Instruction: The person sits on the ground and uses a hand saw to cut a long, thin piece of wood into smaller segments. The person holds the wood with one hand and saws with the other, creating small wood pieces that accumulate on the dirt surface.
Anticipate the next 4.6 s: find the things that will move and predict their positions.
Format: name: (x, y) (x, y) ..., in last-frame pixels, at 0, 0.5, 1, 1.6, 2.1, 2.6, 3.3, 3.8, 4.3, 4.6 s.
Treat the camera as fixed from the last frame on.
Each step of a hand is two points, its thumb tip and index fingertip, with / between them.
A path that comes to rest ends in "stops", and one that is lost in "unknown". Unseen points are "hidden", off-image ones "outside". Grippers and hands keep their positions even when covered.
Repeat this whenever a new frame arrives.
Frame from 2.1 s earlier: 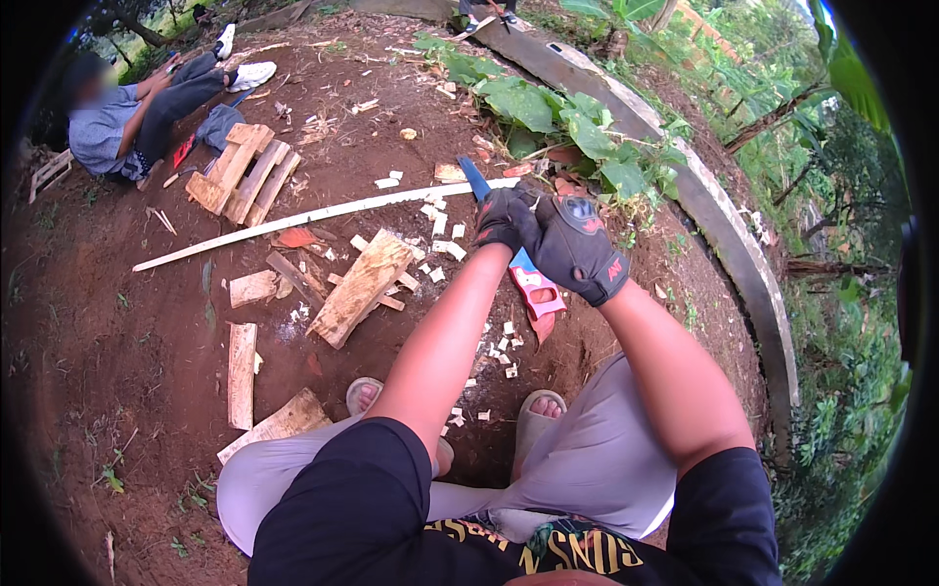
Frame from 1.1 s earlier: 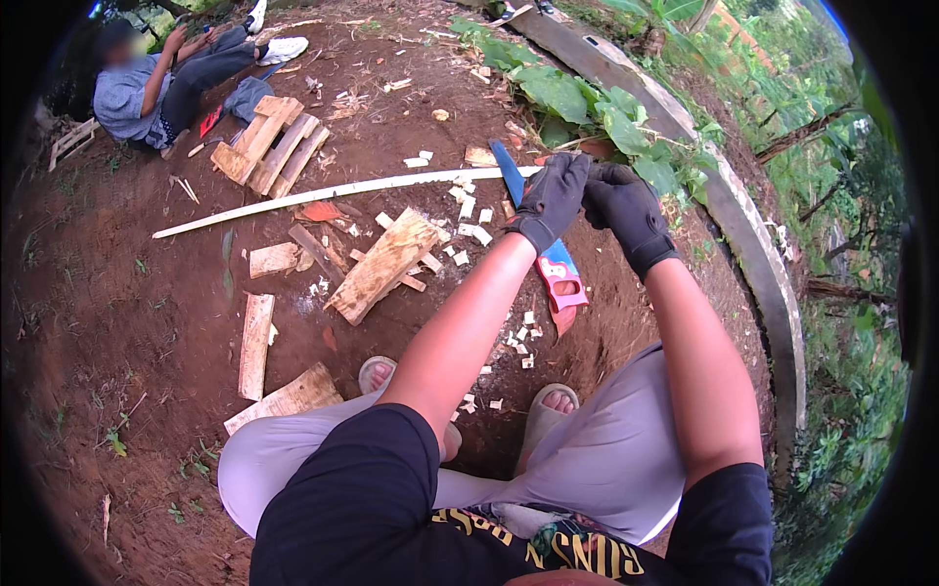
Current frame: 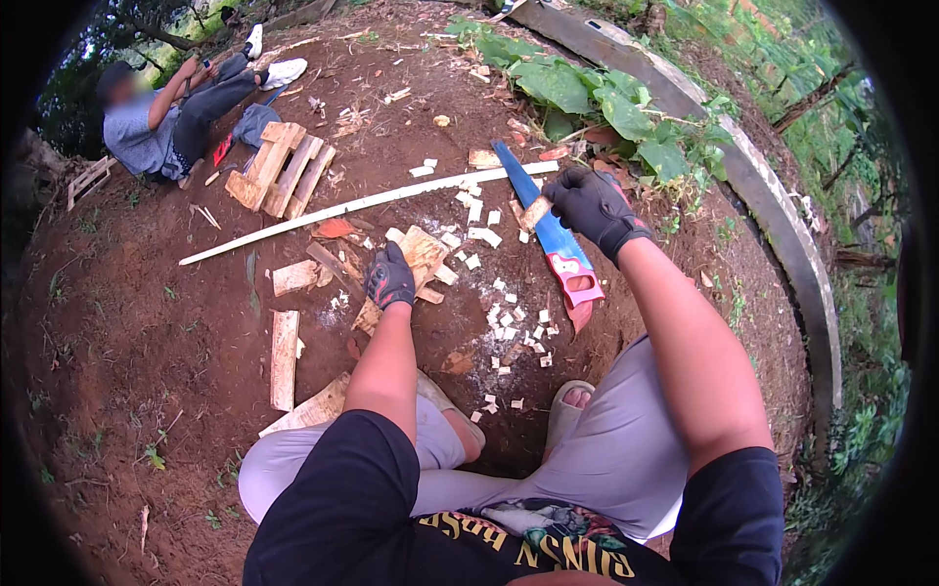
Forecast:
hand saw with red handle: (552, 231) (552, 231) (552, 231) (552, 231) (552, 231) (522, 216) (492, 199) (487, 234) (464, 272) (439, 281)
wooden board with crosspieces: (408, 272) (442, 272) (448, 278) (440, 263) (442, 262) (443, 256) (443, 257) (448, 261) stops
short wood piece: (534, 214) (527, 231) (507, 255) hidden hidden hidden hidden hidden hidden hidden
left hand: (393, 243)/(389, 255) (430, 230)/(414, 232) (424, 232)/(406, 229) (429, 239)/(396, 250) (423, 239)/(406, 257) (433, 241)/(415, 256) (433, 239)/(414, 254) (433, 239)/(414, 254) (437, 233)/(408, 254) (431, 237)/(411, 255)
right hand: (542, 189)/(549, 200) (534, 208)/(542, 214) (512, 232)/(523, 242) (466, 253)/(476, 255) (466, 250)/(480, 255) (576, 307)/(603, 305) (564, 275)/(577, 275) (591, 271)/(585, 259) (548, 369)/(562, 325) (528, 374)/(532, 328)

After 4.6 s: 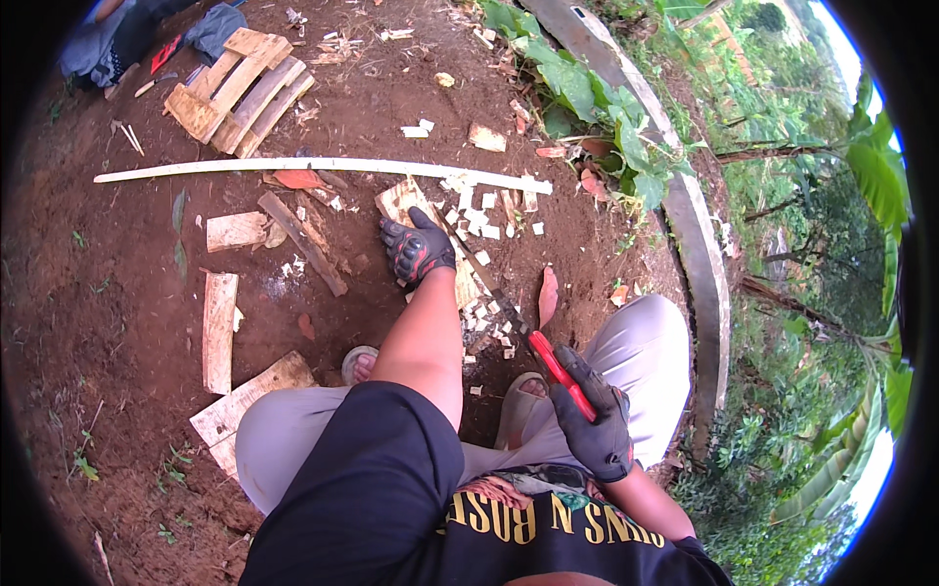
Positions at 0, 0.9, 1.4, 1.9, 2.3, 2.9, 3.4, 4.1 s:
hand saw with red handle: (511, 312) (507, 324) (493, 297) (492, 293) (516, 324) (492, 286) (478, 265) (489, 276)
right hand: (554, 394)/(562, 354) (550, 395)/(550, 358) (534, 379)/(531, 343) (542, 378)/(541, 346) (545, 409)/(543, 379) (518, 364)/(519, 330) (514, 343)/(515, 306) (521, 354)/(518, 320)

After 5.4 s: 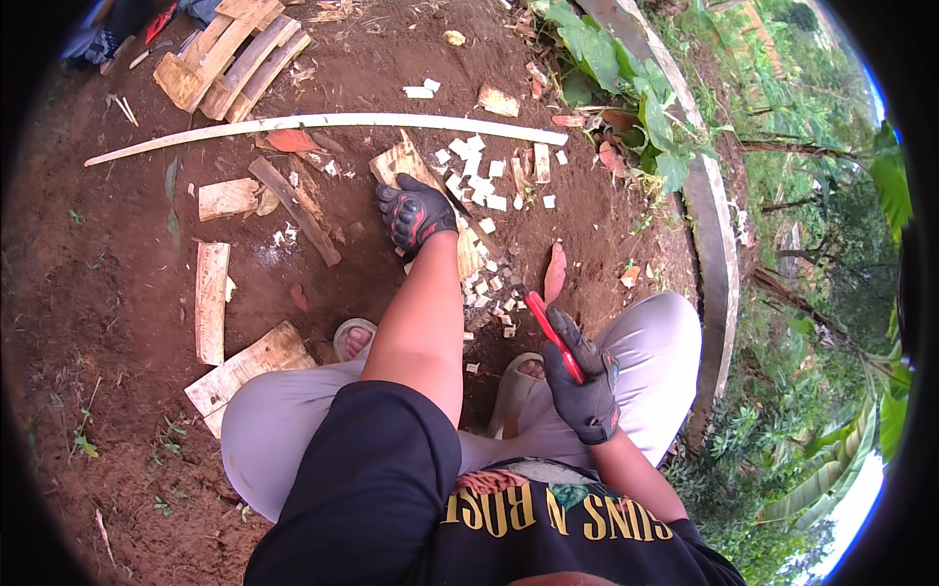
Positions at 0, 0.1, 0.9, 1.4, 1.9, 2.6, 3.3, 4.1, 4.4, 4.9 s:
hand saw with red handle: (505, 267) (499, 256) (534, 291) (563, 260) (502, 126) (518, 125) (571, 152) (706, 228) (677, 238) (683, 249)
long thin wood strip: (323, 120) (323, 120) (323, 120) (323, 120) (323, 120) (323, 120) (323, 120) (323, 120) (302, 120) (303, 123)
left hand: (400, 175)/(382, 190) (401, 175)/(383, 190) (403, 175)/(382, 189) (400, 175)/(380, 190) (402, 177)/(381, 189) (402, 176)/(381, 188) (408, 172)/(383, 188) (428, 99)/(423, 86) (304, 122)/(300, 103) (328, 122)/(325, 114)
right hand: (540, 348)/(544, 312) (542, 339)/(545, 304) (577, 401)/(587, 366) (567, 337)/(565, 303) (488, 204)/(488, 194) (498, 192)/(489, 178) (549, 210)/(563, 149) (714, 251)/(727, 225) (718, 264)/(724, 239) (728, 276)/(732, 254)

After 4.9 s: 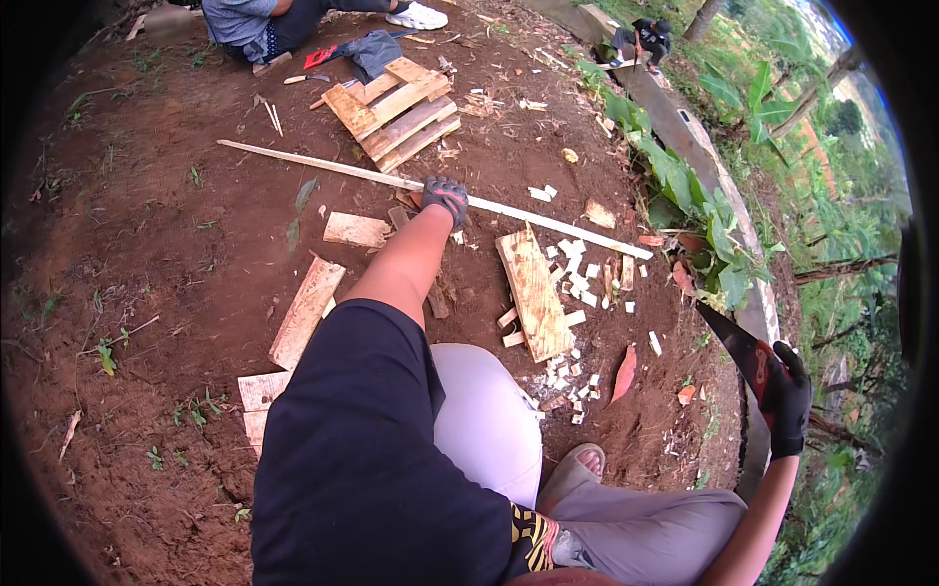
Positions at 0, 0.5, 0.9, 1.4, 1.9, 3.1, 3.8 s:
hand saw with red handle: (738, 344) (737, 342) (738, 327) (710, 307) (722, 316) (711, 329) (601, 284)
long thin wood strip: (440, 193) (425, 196) (364, 202) (365, 331) (300, 328) (341, 325) (348, 363)
left hand: (460, 201)/(457, 194) (448, 206)/(447, 194) (384, 205)/(382, 197) (352, 316)/(349, 297) (286, 334)/(285, 324) (515, 266)/(501, 259) (521, 276)/(504, 256)
right hand: (774, 363)/(778, 346) (768, 358)/(772, 342) (766, 340)/(766, 326) (754, 326)/(750, 316) (747, 321)/(745, 309) (745, 352)/(747, 333) (623, 332)/(633, 297)

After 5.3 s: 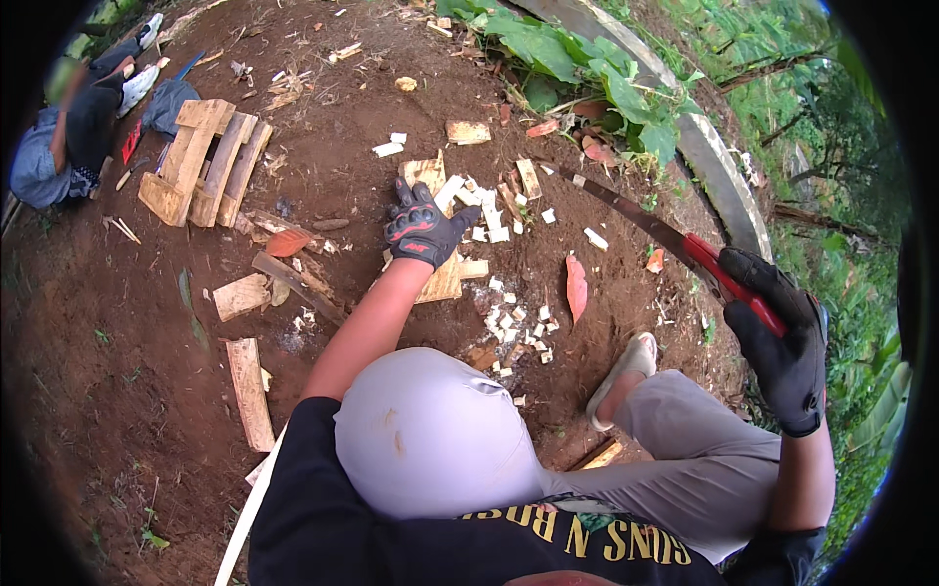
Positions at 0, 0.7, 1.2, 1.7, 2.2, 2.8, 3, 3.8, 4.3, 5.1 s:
hand saw with red handle: (660, 231) (666, 238) (672, 241) (648, 183) (571, 152) (669, 210) (739, 292) (792, 526) outside outside
long thin wood strip: (276, 454) (249, 499) (244, 493) (254, 471) (287, 410) (284, 475) (330, 576) (226, 503) (133, 421) (190, 428)
wooden board with crosspieces: (433, 237) (433, 226) (430, 200) stops
left hand: (463, 212)/(413, 183) (463, 227)/(461, 173) (460, 205)/(429, 159) (404, 266)/(370, 219) (295, 422)/(278, 422) (300, 482)/(285, 478) (350, 576)/(335, 563) (245, 552)/(256, 555) (167, 476)/(164, 479) (193, 476)/(163, 481)
right hand: (730, 313)/(731, 261) (723, 304)/(725, 260) (724, 310)/(727, 257) (707, 242)/(695, 184) (631, 186)/(611, 146) (708, 249)/(701, 235) (770, 314)/(763, 299) (807, 524)/(801, 516) outside outside

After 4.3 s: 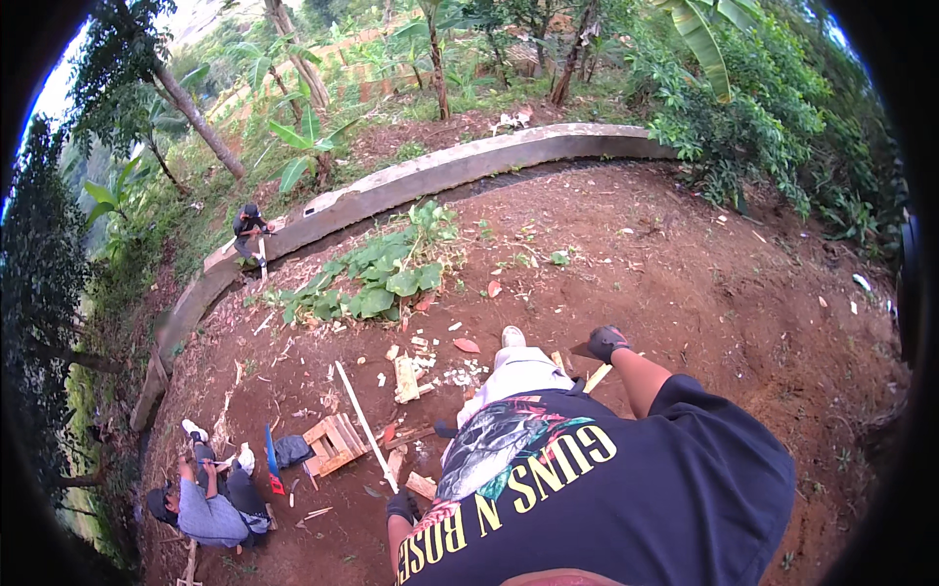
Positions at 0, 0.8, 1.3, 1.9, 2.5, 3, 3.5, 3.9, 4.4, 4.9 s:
hand saw with red handle: (584, 350) (604, 420) (606, 305) (518, 267) (468, 249) (400, 310) (436, 278) (445, 278) (445, 299) (438, 288)
long thin wood strip: (390, 478) (397, 427) (440, 479) (489, 462) (471, 461) (501, 457) (534, 409) (545, 384) (574, 386) (532, 401)
left hand: (410, 484)/(412, 495) (404, 437)/(402, 454) (454, 479)/(449, 494) (497, 460)/(505, 479) (477, 459)/(491, 467) (505, 452)/(515, 457) (538, 400)/(547, 405) (547, 376)/(555, 384) (572, 377)/(582, 386) (531, 393)/(538, 401)
right hand: (583, 350)/(592, 344) (614, 420)/(613, 416) (609, 303)/(609, 301) (513, 261)/(519, 256) (461, 242)/(465, 237) (412, 291)/(406, 288) (441, 268)/(433, 266) (447, 268)/(438, 268) (445, 290)/(438, 291) (448, 275)/(440, 275)

